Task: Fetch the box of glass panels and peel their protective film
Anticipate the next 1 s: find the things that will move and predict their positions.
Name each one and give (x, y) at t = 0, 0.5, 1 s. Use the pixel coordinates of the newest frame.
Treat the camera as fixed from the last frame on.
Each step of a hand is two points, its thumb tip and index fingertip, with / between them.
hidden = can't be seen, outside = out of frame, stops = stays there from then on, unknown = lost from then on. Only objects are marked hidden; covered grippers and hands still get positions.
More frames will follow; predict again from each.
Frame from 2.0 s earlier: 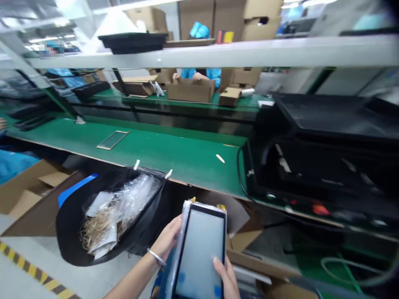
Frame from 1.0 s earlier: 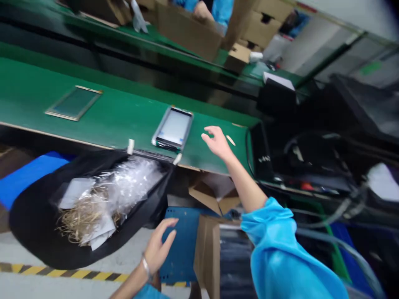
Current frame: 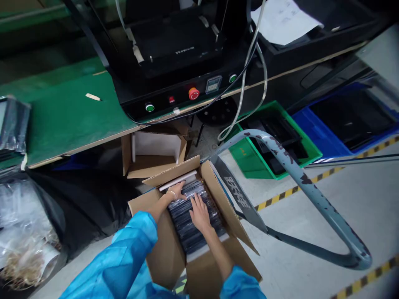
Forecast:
right hand: (193, 211)/(190, 198) (192, 208)/(193, 198) (192, 202)/(190, 196)

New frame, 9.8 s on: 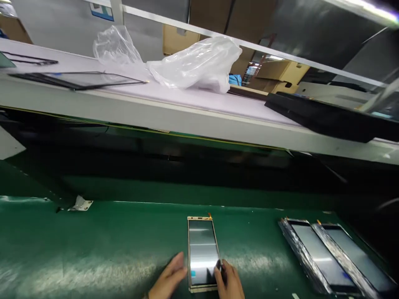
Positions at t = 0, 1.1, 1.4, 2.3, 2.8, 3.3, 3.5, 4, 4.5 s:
clear glass panel with ribbon cable: (203, 252) outside outside outside outside outside outside outside outside
left hand: (183, 262)/(185, 250) outside/(182, 292) outside outside outside outside outside outside outside/(212, 271)
right hand: (216, 265)/(218, 259) (229, 286)/outside (218, 293)/outside outside outside outside outside outside outside

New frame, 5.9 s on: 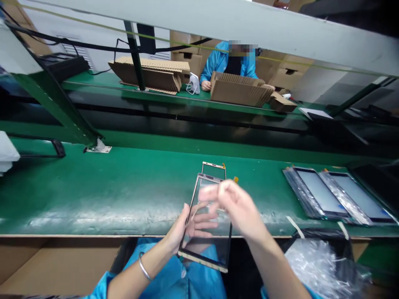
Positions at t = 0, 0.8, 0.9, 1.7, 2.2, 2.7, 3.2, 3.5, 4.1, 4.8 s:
clear glass panel with ribbon cable: (208, 222) (194, 198) (193, 198) (137, 182) (86, 195) (89, 190) stops
clear glass panel with ribbon cable: (213, 183) (213, 183) (213, 183) (213, 183) (213, 183) (190, 233) (191, 255) (190, 246) (186, 250) (188, 256)
left hand: (189, 202)/(209, 203) (192, 204)/(190, 187) (192, 206)/(190, 189) (138, 181)/(130, 170) (81, 193)/(70, 183) (182, 256)/(190, 271) (195, 264)/(187, 252) (197, 250)/(191, 235) (185, 251)/(198, 241) (187, 255)/(200, 246)
right hand: (225, 189)/(224, 197) (226, 234)/(225, 236) (227, 233)/(225, 237) unknown

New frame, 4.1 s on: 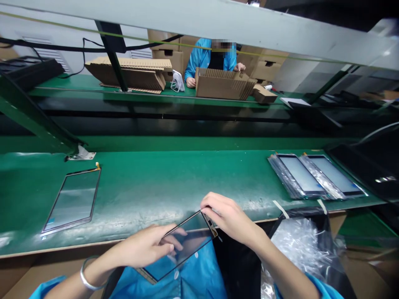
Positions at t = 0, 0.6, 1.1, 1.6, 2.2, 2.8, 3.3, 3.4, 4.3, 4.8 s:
clear glass panel with ribbon cable: (176, 246) (178, 251) (173, 239) (179, 243) (185, 241) (193, 200) (186, 197) (186, 198) (179, 198) (176, 199)
left hand: (174, 247)/(187, 235) (176, 251)/(189, 240) (174, 232)/(181, 222) (178, 247)/(191, 239) (185, 245)/(196, 237) (190, 199)/(192, 190) (176, 200)/(180, 185) (175, 201)/(179, 186) (169, 202)/(171, 187) (171, 206)/(171, 190)
right hand: (204, 208)/(201, 213) (213, 214)/(210, 217) (277, 227)/(279, 232) (214, 212)/(213, 216) (217, 214)/(215, 219) (297, 282)/(298, 292) (214, 230)/(213, 232) (214, 230)/(213, 233) (221, 210)/(221, 210) (209, 227)/(207, 231)

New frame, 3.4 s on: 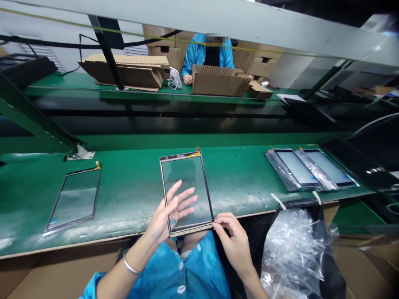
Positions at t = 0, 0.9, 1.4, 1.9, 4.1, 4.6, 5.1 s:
stack of plastic-wrapped glass panels: (292, 169) (292, 169) (292, 169) (292, 169) (296, 162) (292, 163) (257, 171)
clear glass panel with ribbon cable: (186, 194) (177, 193) (177, 194) (176, 193) hidden hidden hidden
left hand: (177, 196)/(181, 182) (172, 197)/(172, 183) stops
right hand: (216, 222)/(215, 225) (222, 203)/(221, 202) (210, 220)/(208, 224) (215, 220)/(212, 221) (292, 180)/(299, 176) (297, 155)/(297, 160) (257, 168)/(256, 169)

